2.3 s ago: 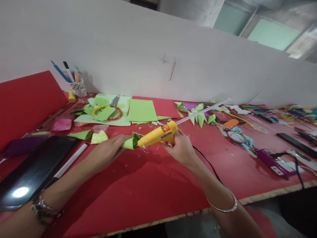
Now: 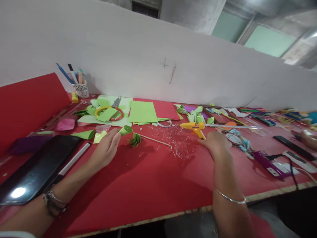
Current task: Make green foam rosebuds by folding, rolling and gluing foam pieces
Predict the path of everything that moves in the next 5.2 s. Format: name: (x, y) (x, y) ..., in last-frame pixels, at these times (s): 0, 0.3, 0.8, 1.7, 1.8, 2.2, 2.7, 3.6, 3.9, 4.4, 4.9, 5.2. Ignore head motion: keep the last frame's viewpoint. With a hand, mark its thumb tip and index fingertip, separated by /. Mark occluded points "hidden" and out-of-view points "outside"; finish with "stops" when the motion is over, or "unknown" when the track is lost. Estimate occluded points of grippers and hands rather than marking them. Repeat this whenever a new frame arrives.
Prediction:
green foam cone: (126, 130) (124, 128) (120, 126) (124, 130) (125, 131) (128, 133) (128, 133) (135, 140) (136, 142) (138, 144) stops
rolled green foam rosebud: (135, 140) (135, 140) (135, 140) (145, 143) (146, 143) (148, 143) (148, 148) (155, 139) (154, 136) (152, 139) (151, 140) (150, 142)
left hand: (120, 134)/(123, 140) (118, 132)/(123, 136) (115, 130)/(123, 131) (120, 133)/(124, 137) (121, 134)/(125, 139) (123, 136)/(126, 142) (123, 136)/(126, 141) (129, 146)/(137, 142) (131, 148)/(135, 146) (135, 150)/(136, 149) (133, 147)/(137, 152) (135, 149)/(137, 152)
right hand: (198, 141)/(206, 140) (177, 145)/(176, 144) (139, 148)/(129, 140) (144, 147)/(143, 146) (144, 147)/(143, 142) (147, 147)/(142, 140) (145, 155)/(142, 147) (153, 138)/(152, 134) (156, 135)/(152, 132) (152, 139)/(152, 134) (150, 142)/(152, 137) (149, 145)/(150, 140)

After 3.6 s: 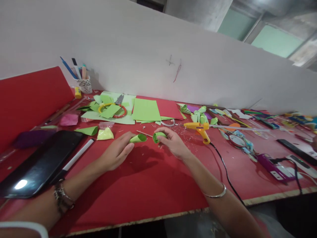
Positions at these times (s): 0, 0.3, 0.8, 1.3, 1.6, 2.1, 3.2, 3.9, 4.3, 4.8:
green foam cone: (139, 138) (140, 140) (142, 142) (144, 142) (143, 143) (142, 145) (139, 149) stops
rolled green foam rosebud: (159, 138) (159, 135) (157, 138) (156, 139) (156, 140) (155, 144) (151, 149) (149, 152) (149, 151) (148, 148)
left hand: (133, 143)/(140, 140) (135, 146)/(138, 144) (138, 148)/(140, 147) (138, 145)/(141, 150) (139, 147)/(141, 150) (140, 149)/(140, 147) (142, 156)/(141, 149) (143, 155)/(141, 155) (141, 155)/(142, 155) (142, 153)/(143, 151)
right hand: (157, 137)/(156, 133) (161, 133)/(157, 131) (157, 138)/(157, 132) (155, 141)/(157, 135) (154, 144)/(155, 139) (152, 147)/(152, 142) (150, 156)/(148, 150) (150, 161)/(144, 156) (149, 159)/(145, 153) (148, 160)/(145, 143)

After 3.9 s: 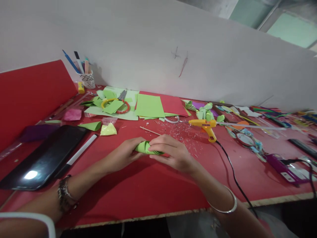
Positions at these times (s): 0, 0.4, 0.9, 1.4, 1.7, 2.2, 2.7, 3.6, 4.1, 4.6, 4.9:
rolled green foam rosebud: (153, 149) (153, 148) (152, 144) (149, 146) (149, 146) (149, 145) (154, 141) (148, 144) (145, 148) (144, 146) (144, 145)
left hand: (146, 151)/(144, 152) (144, 151)/(146, 151) (145, 150)/(147, 148) (145, 151)/(145, 151) (144, 150)/(144, 151) (144, 151)/(146, 149) (145, 150)/(147, 145) (145, 151)/(145, 146) (141, 150)/(139, 150) (142, 150)/(139, 152) (142, 151)/(141, 151)
right hand: (153, 158)/(147, 153) (153, 156)/(148, 150) (151, 157)/(149, 140) (153, 153)/(147, 147) (153, 152)/(148, 148) (153, 152)/(147, 150) (156, 147)/(154, 137) (154, 151)/(151, 151) (153, 152)/(149, 146) (150, 151)/(146, 149) (149, 153)/(145, 154)

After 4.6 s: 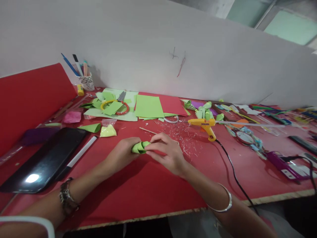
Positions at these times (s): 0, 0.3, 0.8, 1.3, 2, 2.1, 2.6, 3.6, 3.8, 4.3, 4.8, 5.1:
green foam cone: (137, 148) (137, 148) (138, 148) (138, 149) (139, 148) (140, 148) (140, 147) (139, 148) (140, 148) (138, 157) (140, 153) (141, 157)
rolled green foam rosebud: (144, 146) (144, 146) (145, 144) (147, 142) (147, 140) (147, 140) (148, 140) (147, 142) (149, 143) (139, 154) (142, 151) (142, 154)
left hand: (142, 151)/(138, 153) (142, 152)/(141, 152) (143, 150)/(141, 151) (145, 154)/(149, 150) (148, 152)/(150, 142) (148, 152)/(150, 143) (149, 152)/(145, 154) (147, 153)/(140, 158) (147, 153)/(143, 154) (146, 155)/(143, 155) (148, 155)/(145, 156) (150, 162)/(146, 164)
right hand: (150, 152)/(145, 150) (148, 153)/(144, 154) (147, 153)/(143, 153) (150, 149)/(147, 150) (151, 148)/(147, 149) (151, 148)/(147, 150) (151, 147)/(148, 149) (150, 148)/(147, 150) (155, 146)/(152, 135) (153, 161)/(148, 149) (151, 155)/(145, 149) (150, 158)/(147, 141)

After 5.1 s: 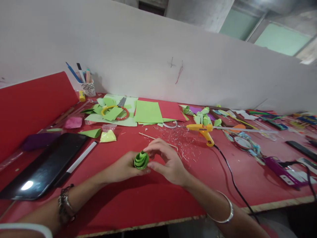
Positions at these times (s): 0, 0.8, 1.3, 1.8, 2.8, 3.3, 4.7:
green foam cone: (141, 163) (147, 160) (150, 147) (149, 148) stops
rolled green foam rosebud: (142, 159) (147, 158) (149, 145) (144, 147) (145, 147) (144, 146) (144, 144)
left hand: (150, 168)/(145, 169) (148, 168)/(152, 153) (145, 156)/(143, 140) (140, 146)/(138, 142) (140, 146)/(140, 141) (139, 146)/(140, 141) (137, 145)/(138, 138)
right hand: (149, 164)/(146, 147) (142, 169)/(139, 148) (150, 152)/(149, 143) (148, 155)/(144, 143) (147, 155)/(145, 149) (148, 154)/(143, 149) (147, 158)/(144, 153)

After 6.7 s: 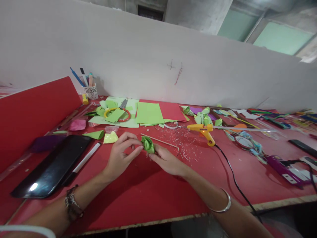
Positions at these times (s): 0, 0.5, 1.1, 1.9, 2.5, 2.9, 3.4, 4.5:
rolled green foam rosebud: (147, 143) (147, 145) (149, 149) (148, 148) (149, 148) (150, 147) (152, 147) (149, 146)
left hand: (140, 145)/(142, 147) (142, 149)/(143, 151) (143, 151)/(145, 153) (141, 149)/(143, 151) (143, 149)/(144, 152) (144, 149)/(144, 151) stops
right hand: (150, 154)/(142, 149) (155, 150)/(153, 139) (155, 151)/(150, 149) (155, 152)/(150, 146) (153, 153)/(151, 147) (150, 157)/(151, 139) (151, 154)/(149, 139) (150, 153)/(148, 142)

